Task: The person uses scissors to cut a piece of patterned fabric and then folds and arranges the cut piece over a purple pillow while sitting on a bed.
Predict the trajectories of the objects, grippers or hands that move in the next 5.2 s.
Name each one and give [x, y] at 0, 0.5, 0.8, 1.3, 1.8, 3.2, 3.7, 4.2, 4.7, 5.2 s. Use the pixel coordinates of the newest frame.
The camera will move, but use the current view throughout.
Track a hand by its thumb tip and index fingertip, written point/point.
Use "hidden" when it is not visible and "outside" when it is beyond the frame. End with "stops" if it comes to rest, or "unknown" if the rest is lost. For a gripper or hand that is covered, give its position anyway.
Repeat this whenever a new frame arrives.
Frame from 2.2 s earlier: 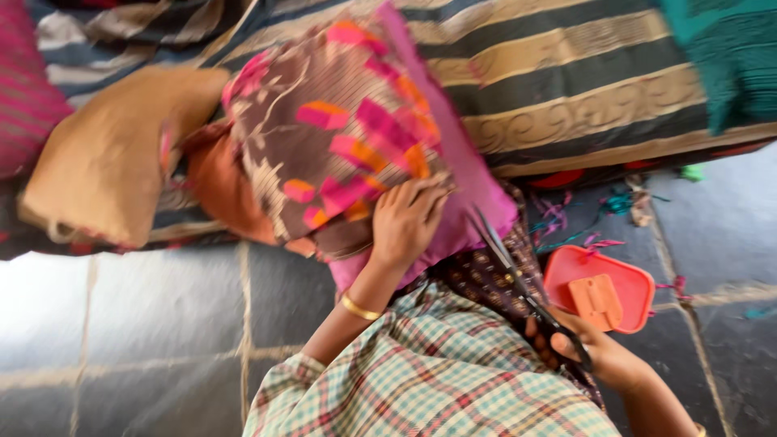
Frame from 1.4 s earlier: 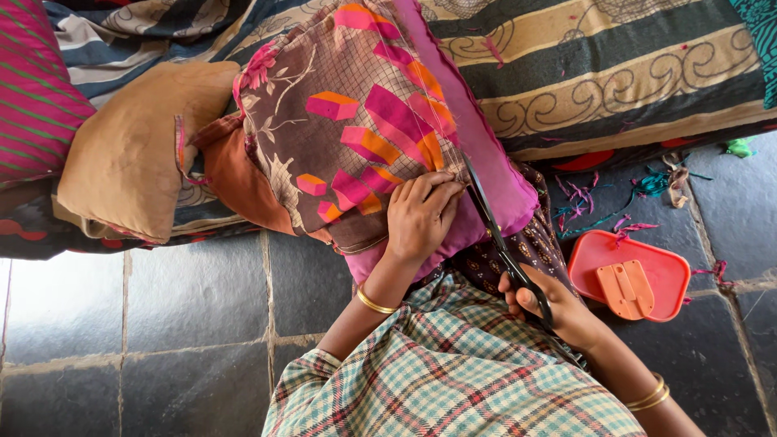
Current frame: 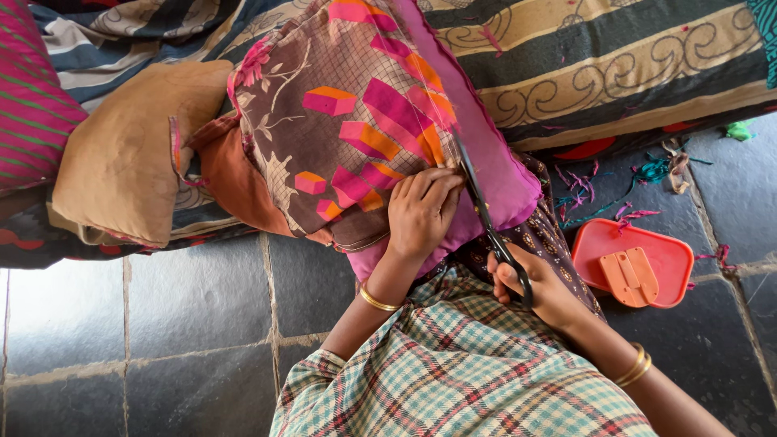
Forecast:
black-handled scissors: [489, 225] [482, 215] [480, 215] [482, 211] [480, 208] [471, 191] [464, 170] [472, 175] [466, 159] [470, 174]
left hand: [458, 186]/[457, 178] [458, 187]/[457, 180] [459, 188]/[458, 180] [456, 192]/[455, 184] [458, 190]/[455, 184] [451, 201]/[449, 193] [449, 202]/[447, 193] [450, 200]/[448, 192] [451, 203]/[450, 193] [455, 212]/[455, 201]
right hand: [503, 267]/[492, 272] [490, 256]/[486, 265] [487, 260]/[485, 268] [490, 249]/[482, 255] [482, 250]/[485, 257] [477, 229]/[475, 240] [469, 203]/[466, 212] [481, 213]/[483, 225] [473, 192]/[467, 202] [483, 212]/[484, 227]

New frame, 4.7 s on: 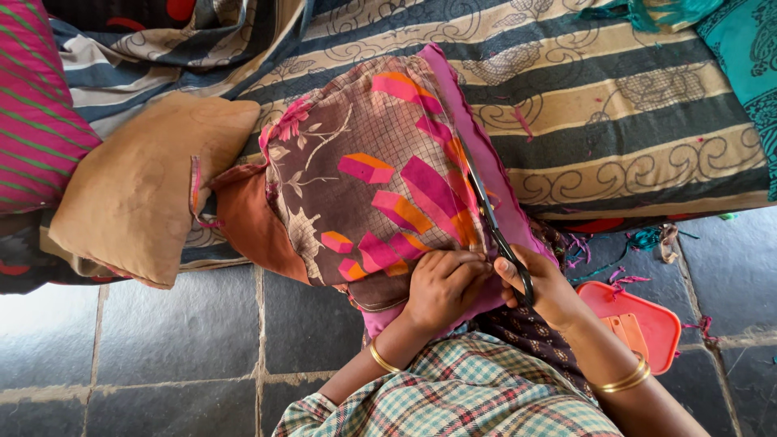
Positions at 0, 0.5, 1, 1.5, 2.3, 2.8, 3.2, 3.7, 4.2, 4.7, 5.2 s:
black-handled scissors: [493, 226] [495, 240] [488, 217] [492, 223] [481, 202] [480, 193] [477, 191] [536, 217] [526, 251] [522, 267] [516, 278]
brown fabric with pink and orange pattern: [369, 183] [371, 190] [373, 189] [372, 178] [375, 191] [374, 191] [374, 192] [378, 191] [376, 209] [379, 220] [378, 220]
left hand: [483, 275]/[485, 267] [487, 284]/[489, 275] [488, 289]/[491, 278] [468, 250]/[452, 212] [483, 273]/[463, 207] [486, 276]/[464, 209] [486, 276]/[463, 209] [463, 259]/[471, 225] [483, 230]/[458, 184] [459, 223]/[413, 146] [458, 226]/[413, 147]
right hand: [500, 262]/[490, 265] [509, 281]/[505, 292] [499, 254]/[495, 269] [507, 259]/[497, 276] [489, 235]/[486, 254] [492, 218]/[485, 240] [485, 218]/[481, 235] [549, 255]/[521, 265] [544, 294]/[524, 298] [546, 319]/[538, 316] [542, 326]/[532, 321]

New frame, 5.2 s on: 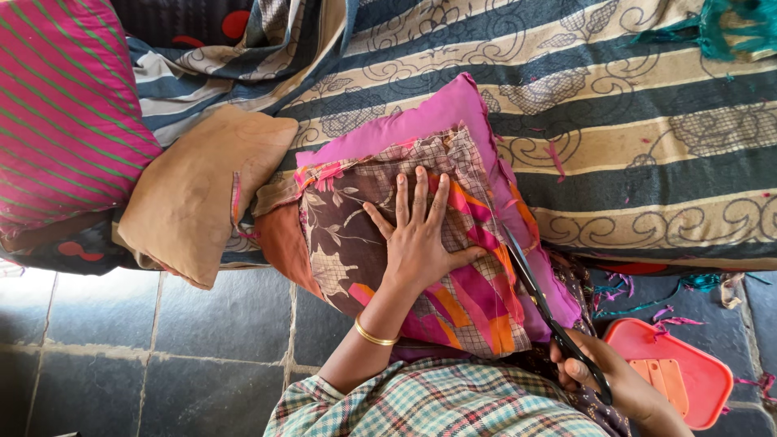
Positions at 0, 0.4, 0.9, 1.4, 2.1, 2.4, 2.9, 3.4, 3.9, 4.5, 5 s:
black-handled scissors: [544, 311] [548, 314] [534, 297] [526, 291] [522, 287] [520, 280] [522, 271] [524, 265] [522, 255] [521, 255] [518, 240]
left hand: [484, 257]/[443, 176] [484, 257]/[441, 175] [506, 275]/[493, 247] [502, 271]/[494, 248] [501, 273]/[494, 249] [493, 270]/[492, 250] [496, 272]/[495, 254] [500, 274]/[495, 260] [498, 273]/[491, 268] stops
right hand: [566, 367]/[557, 356] [577, 375]/[562, 361] [556, 356]/[545, 349] [541, 345]/[541, 350] [529, 334]/[524, 336] [525, 331]/[519, 330] [532, 318]/[526, 323] [530, 313]/[531, 323] [533, 301]/[529, 310] [528, 297]/[529, 307] [526, 280]/[520, 280]

